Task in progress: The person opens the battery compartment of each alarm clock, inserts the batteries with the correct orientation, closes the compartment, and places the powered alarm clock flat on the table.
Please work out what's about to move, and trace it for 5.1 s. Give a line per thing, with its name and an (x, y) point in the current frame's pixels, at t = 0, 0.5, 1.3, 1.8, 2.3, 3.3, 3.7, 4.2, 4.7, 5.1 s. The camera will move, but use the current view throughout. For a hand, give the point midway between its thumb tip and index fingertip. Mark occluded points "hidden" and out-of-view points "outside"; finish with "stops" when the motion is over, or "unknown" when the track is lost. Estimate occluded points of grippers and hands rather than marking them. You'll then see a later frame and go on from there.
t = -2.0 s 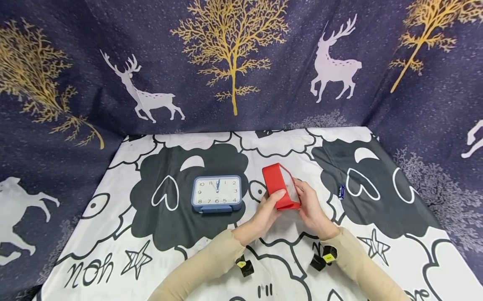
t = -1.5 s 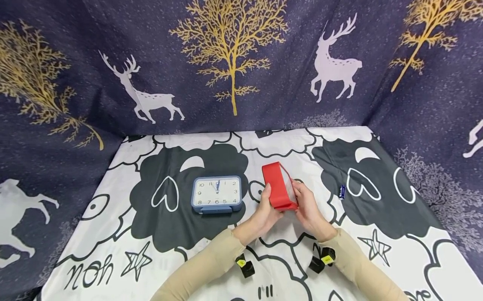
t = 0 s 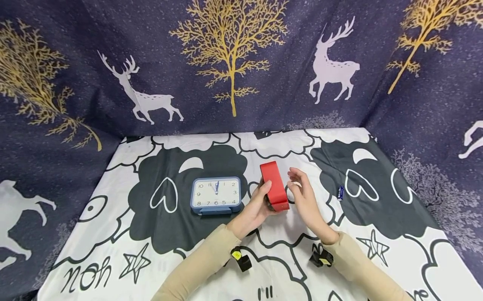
red alarm clock: (275, 186) (278, 186) (290, 187) (293, 188) stops
left hand: (273, 178) (278, 181) (275, 184) (279, 191) (281, 194) (277, 191) (278, 192) (279, 193) (279, 189) (277, 188)
right hand: (289, 175) (278, 180) (292, 170) (298, 168) (305, 165) (312, 165) (311, 166) (314, 167) (320, 166) (320, 166)

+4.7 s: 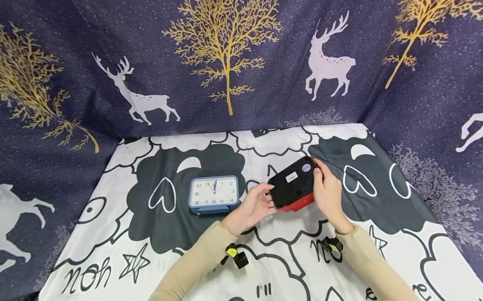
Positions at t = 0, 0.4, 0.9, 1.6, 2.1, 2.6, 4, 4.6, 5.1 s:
red alarm clock: (292, 184) (292, 182) (291, 183) (289, 185) (288, 185) (287, 187) (283, 189) stops
black battery cover: (294, 194) (294, 192) (293, 192) (291, 195) (290, 194) (287, 194) (284, 198) stops
right hand: (316, 163) (317, 163) (317, 167) (314, 172) (313, 175) (308, 177) (302, 182) (290, 186) (283, 189)

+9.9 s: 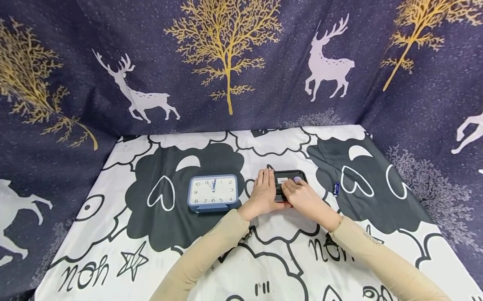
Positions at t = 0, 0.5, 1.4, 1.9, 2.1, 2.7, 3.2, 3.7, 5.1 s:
black battery cover: (280, 196) (281, 195) (283, 192) (283, 191) (283, 191) (288, 189) (289, 190) (300, 195) (307, 205)
right hand: (285, 191) (285, 191) (287, 190) (285, 191) (286, 191) (292, 189) (292, 191) (299, 193) (310, 210)

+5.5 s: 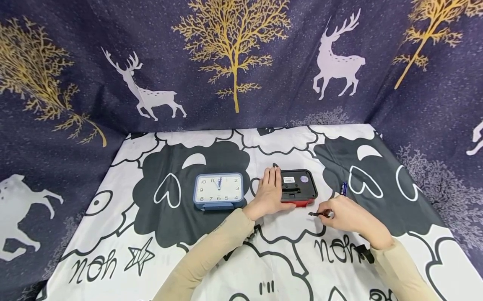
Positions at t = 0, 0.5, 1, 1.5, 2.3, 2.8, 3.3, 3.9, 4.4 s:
right hand: (322, 220) (325, 219) (325, 221) (324, 222) (321, 222) (319, 216) (324, 202) (332, 184) (340, 186)

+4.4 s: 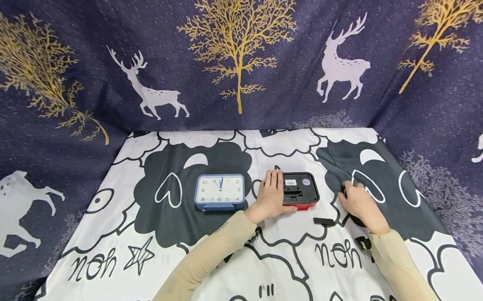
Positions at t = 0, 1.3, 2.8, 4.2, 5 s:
blue battery: (344, 190) (336, 183) (302, 186) (298, 188) hidden
right hand: (342, 190) (333, 183) (299, 187) (295, 190) (288, 193)

